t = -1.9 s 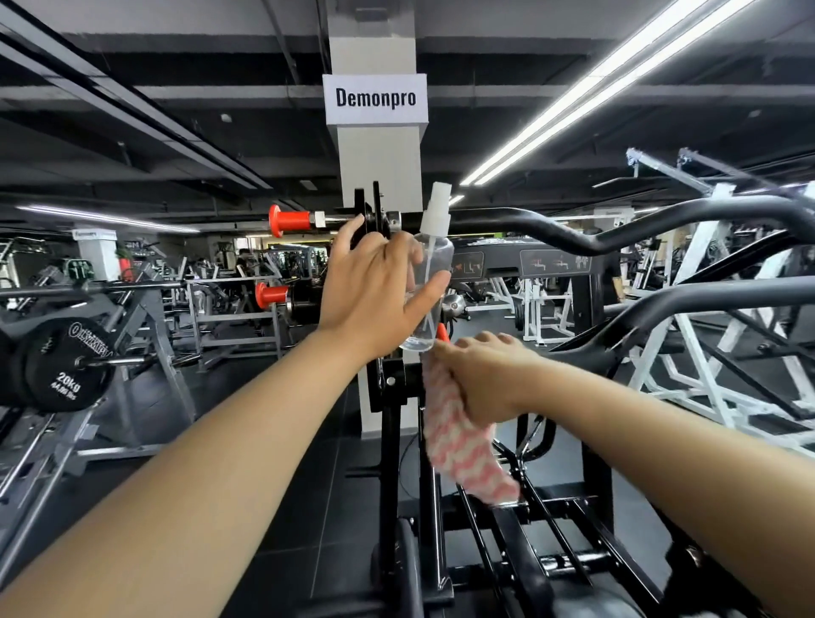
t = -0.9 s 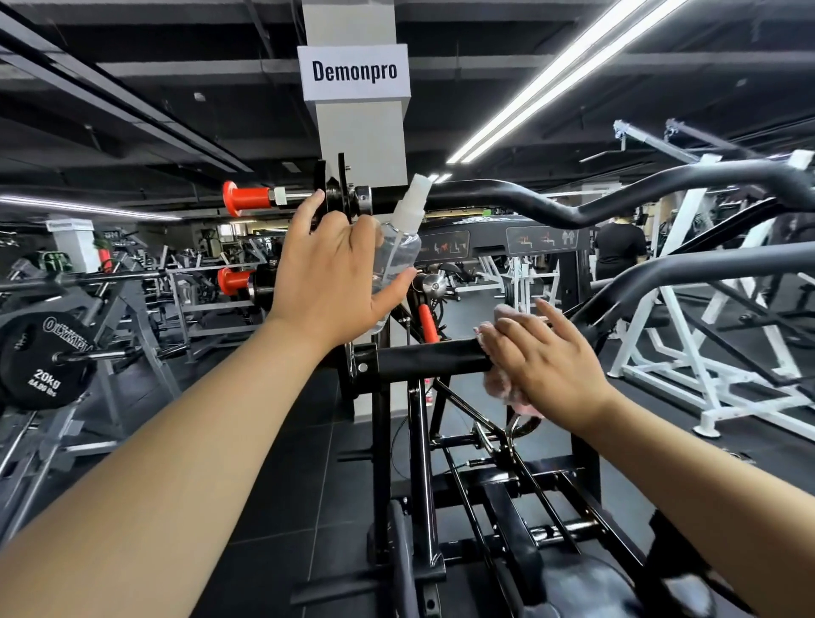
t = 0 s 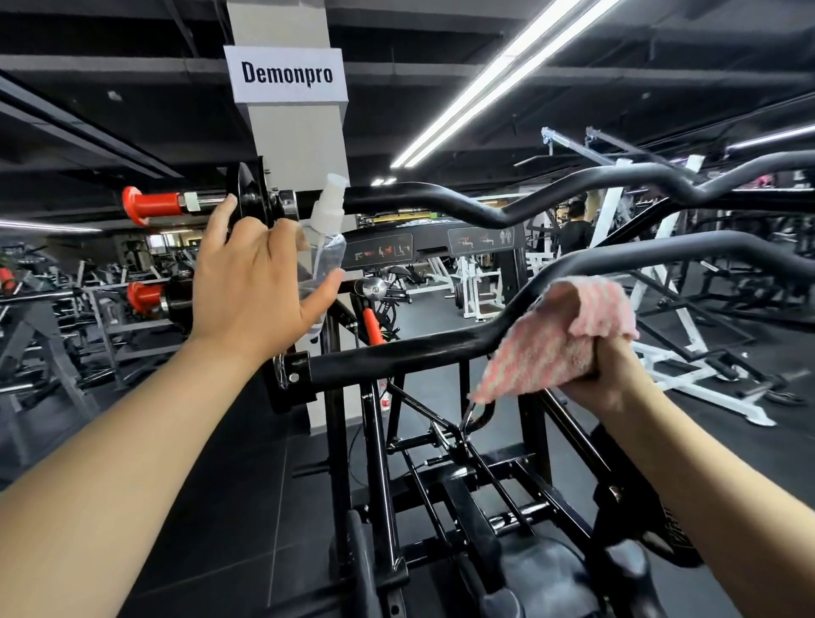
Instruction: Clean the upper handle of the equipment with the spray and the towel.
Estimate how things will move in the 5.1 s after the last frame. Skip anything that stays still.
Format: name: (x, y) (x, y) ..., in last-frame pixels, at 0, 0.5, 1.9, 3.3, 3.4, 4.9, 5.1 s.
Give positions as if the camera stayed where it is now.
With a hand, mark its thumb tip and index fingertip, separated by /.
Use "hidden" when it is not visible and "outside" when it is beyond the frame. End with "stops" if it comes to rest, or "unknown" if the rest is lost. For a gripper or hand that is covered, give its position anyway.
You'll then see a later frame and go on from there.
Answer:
clear spray bottle with white nozzle: (322, 255) (323, 253) (327, 253) (319, 263) (303, 258) (307, 240) (307, 239)
pink and white striped towel: (560, 334) (514, 309) (421, 472) (389, 405) (376, 394) (348, 390) (398, 363)
left hand: (334, 256)/(278, 244) (337, 253)/(282, 241) (340, 261)/(283, 245) (332, 254)/(288, 237) (325, 254)/(276, 217) (322, 234)/(281, 196) (323, 234)/(280, 196)
right hand: (575, 295)/(546, 307) (525, 255)/(530, 270) (418, 411)/(411, 419) (304, 359)/(310, 360) (296, 339)/(318, 332) (371, 367)/(369, 360) (427, 349)/(417, 323)

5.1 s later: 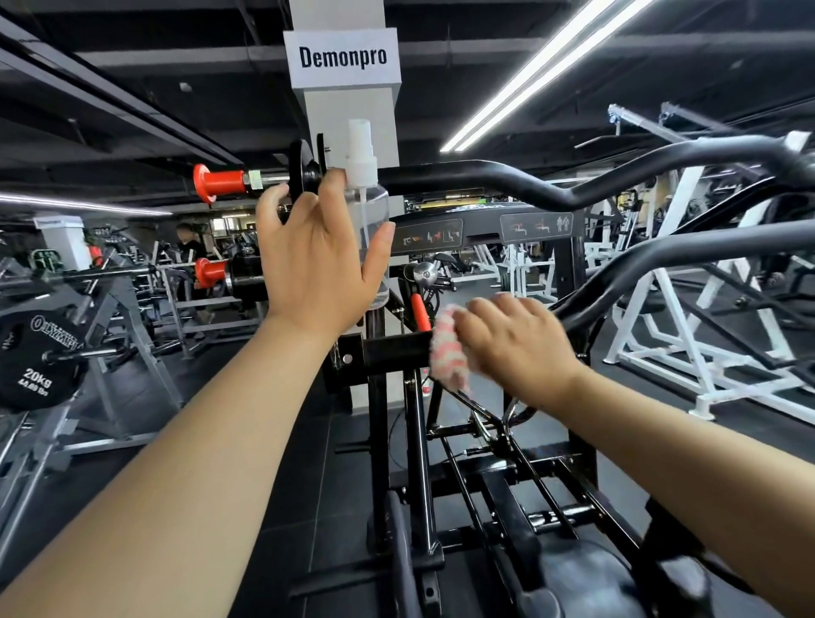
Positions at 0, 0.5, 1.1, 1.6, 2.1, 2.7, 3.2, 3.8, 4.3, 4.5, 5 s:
pink and white striped towel: (450, 350) (547, 346) (582, 284) (576, 295) (522, 342) (449, 332) (429, 399) (466, 332) (435, 376) (434, 388) (415, 332)
right hand: (481, 337)/(471, 310) (556, 393)/(538, 352) (582, 241)/(568, 266) (575, 267)/(567, 276) (526, 311)/(514, 301) (419, 322)/(372, 335) (473, 343)/(443, 350) (430, 299)/(425, 304) (395, 343)/(393, 329) (408, 385)/(405, 371) (457, 373)/(407, 338)

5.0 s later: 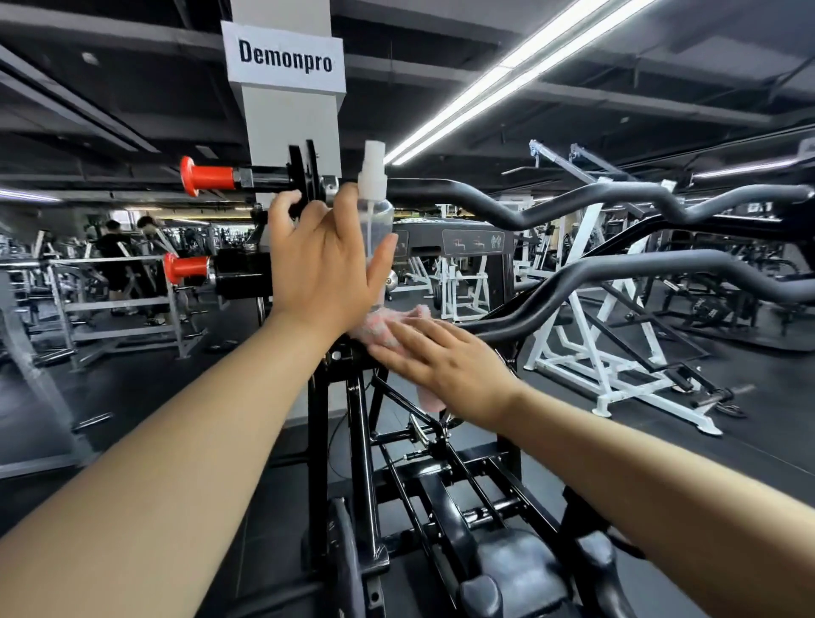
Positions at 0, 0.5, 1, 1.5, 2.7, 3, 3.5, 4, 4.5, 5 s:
clear spray bottle with white nozzle: (374, 226) (488, 240) (581, 261) (624, 247) (685, 229) (728, 246) (764, 301) (690, 322) (646, 331) (697, 324)
pink and white striped towel: (395, 331) (574, 374) (605, 311) (623, 304) (590, 261) (587, 270) (565, 265) (497, 250) (589, 266) (569, 281)
left hand: (384, 223)/(339, 186) (512, 237)/(472, 197) (617, 228)/(604, 238) (654, 252)/(608, 228) (581, 272)/(550, 227) (561, 273)/(526, 230) (524, 248)/(524, 259) (483, 250)/(502, 253) (576, 243)/(572, 225) (521, 274)/(528, 269)
right hand: (432, 369)/(386, 337) (582, 393)/(557, 376) (594, 234)/(580, 244) (615, 211)/(604, 230) (689, 167)/(668, 192) (746, 188)/(716, 211) (767, 239)/(745, 266) (675, 254)/(660, 288) (596, 296)/(596, 290) (648, 279)/(644, 293)

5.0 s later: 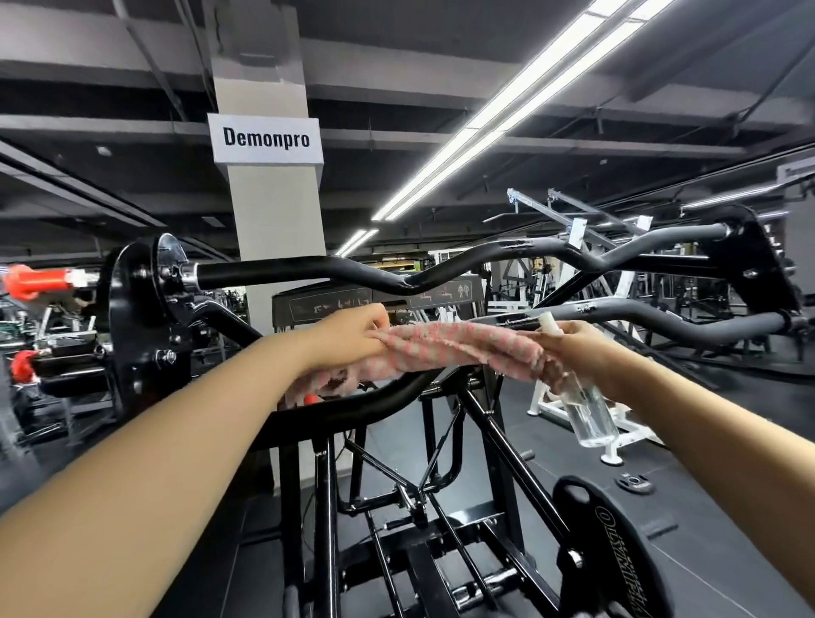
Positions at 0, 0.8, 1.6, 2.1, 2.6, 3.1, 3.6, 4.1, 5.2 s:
clear spray bottle with white nozzle: (577, 385) (506, 379) (544, 360) (567, 353) (589, 340) (673, 336) (657, 330) (523, 283) (472, 295)
pink and white striped towel: (439, 348) (419, 360) (428, 398) (444, 396) (502, 346) (587, 329) (584, 354) (575, 343) (543, 346)
left hand: (385, 345)/(386, 341) (406, 307)/(401, 301) (402, 336)/(426, 321) (439, 382)/(407, 350) (488, 326)/(480, 292) (579, 304)/(571, 282) (631, 349)/(627, 289) (539, 277)/(521, 304) (484, 281)/(472, 306)
right hand: (522, 340)/(526, 353) (435, 361)/(450, 356) (476, 323)/(492, 321) (530, 323)/(523, 315) (562, 304)/(556, 296) (646, 303)/(646, 301) (631, 277)/(638, 281) (556, 272)/(545, 281) (506, 304)/(485, 302)

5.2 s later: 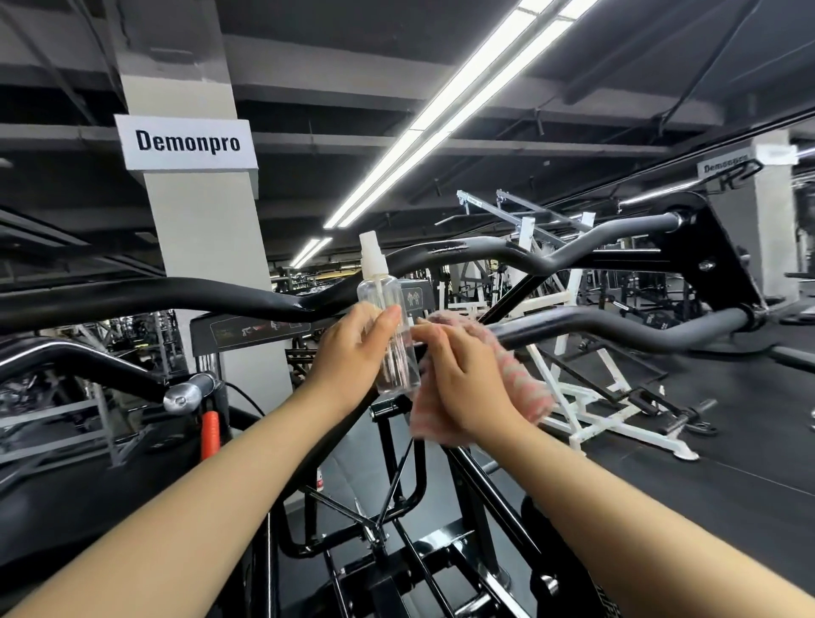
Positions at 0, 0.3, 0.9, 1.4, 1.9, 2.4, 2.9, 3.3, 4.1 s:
pink and white striped towel: (484, 380) (447, 370) (527, 304) (571, 512) (567, 403) (522, 369) (521, 362) (501, 384) (542, 377)
right hand: (432, 328)/(408, 325) (439, 384)/(438, 326) (572, 342)/(556, 296) (585, 392)/(557, 406) (557, 311)/(554, 309) (567, 288)/(558, 308) (543, 304)/(525, 296) (514, 301)/(513, 302) (588, 271)/(542, 287)

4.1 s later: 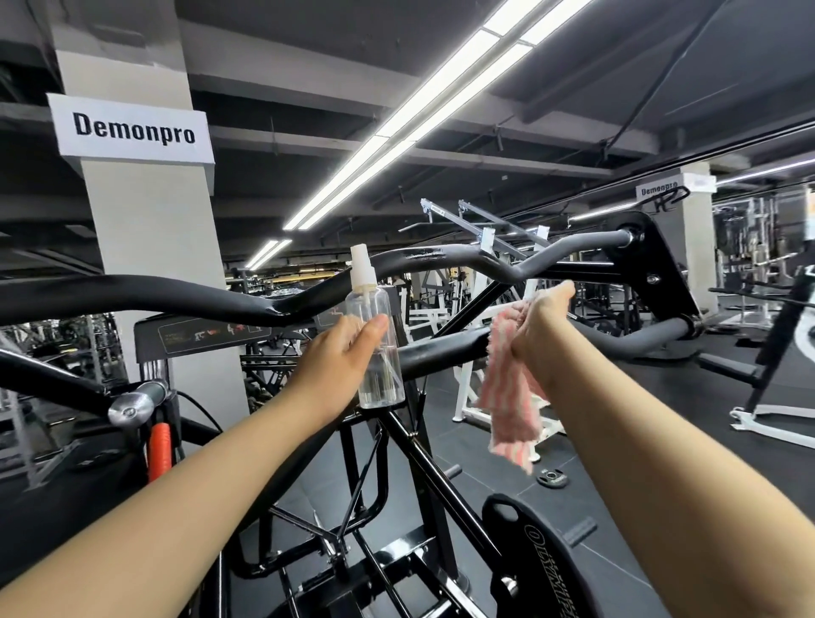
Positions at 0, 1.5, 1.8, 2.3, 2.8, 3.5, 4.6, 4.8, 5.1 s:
clear spray bottle with white nozzle: (372, 329) (380, 323) (321, 353) (274, 394) (269, 391) (252, 373) (321, 283) (305, 266) (332, 258)
pink and white striped towel: (512, 382) (414, 395) (493, 364) (456, 372) (416, 382) (319, 451) (517, 334) (513, 303) (514, 257)
left hand: (378, 310)/(370, 340) (402, 301)/(386, 346) (332, 330)/(338, 364) (283, 370)/(305, 387) (282, 363)/(297, 378) (248, 345)/(285, 371) (323, 256)/(336, 283) (314, 239)/(310, 281) (345, 230)/(329, 278)
right hand: (556, 282)/(513, 295) (432, 333)/(421, 345) (501, 319)/(509, 323) unknown

